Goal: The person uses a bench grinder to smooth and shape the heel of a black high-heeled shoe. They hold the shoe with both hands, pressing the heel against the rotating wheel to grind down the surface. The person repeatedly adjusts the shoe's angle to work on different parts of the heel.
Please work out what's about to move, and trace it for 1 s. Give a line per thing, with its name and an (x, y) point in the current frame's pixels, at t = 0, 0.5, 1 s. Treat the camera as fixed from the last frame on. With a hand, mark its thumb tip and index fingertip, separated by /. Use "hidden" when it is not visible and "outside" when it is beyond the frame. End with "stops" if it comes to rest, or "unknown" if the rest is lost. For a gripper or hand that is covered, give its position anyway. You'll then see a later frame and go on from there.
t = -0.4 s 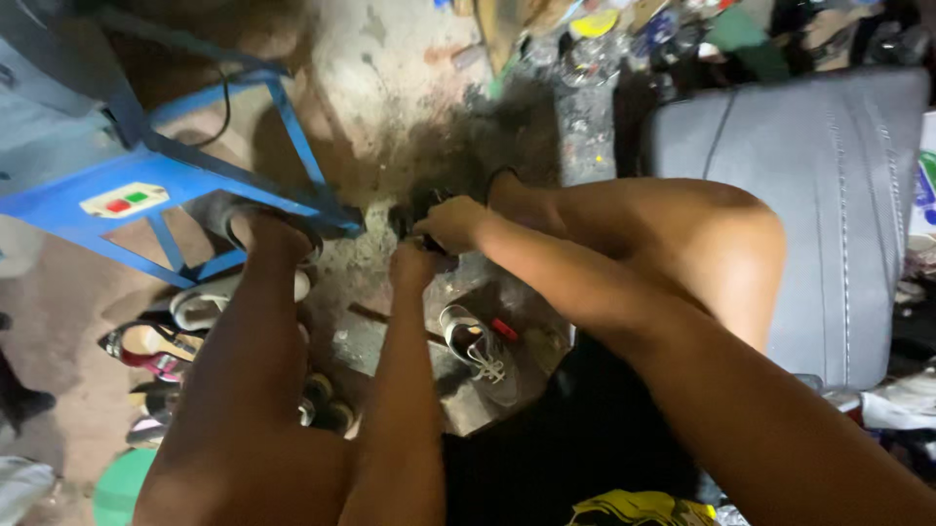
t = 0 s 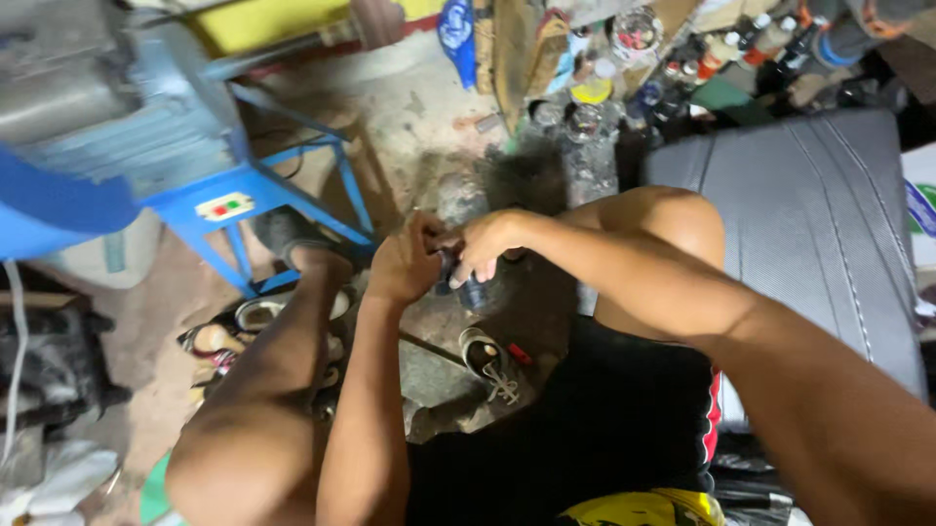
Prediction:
small black heel piece: (436, 248) (290, 255) (283, 251)
left hand: (433, 248)/(431, 226) (228, 229)/(253, 224) (227, 213)/(256, 217)
right hand: (457, 286)/(433, 247) (455, 291)/(469, 270) (451, 292)/(461, 267)

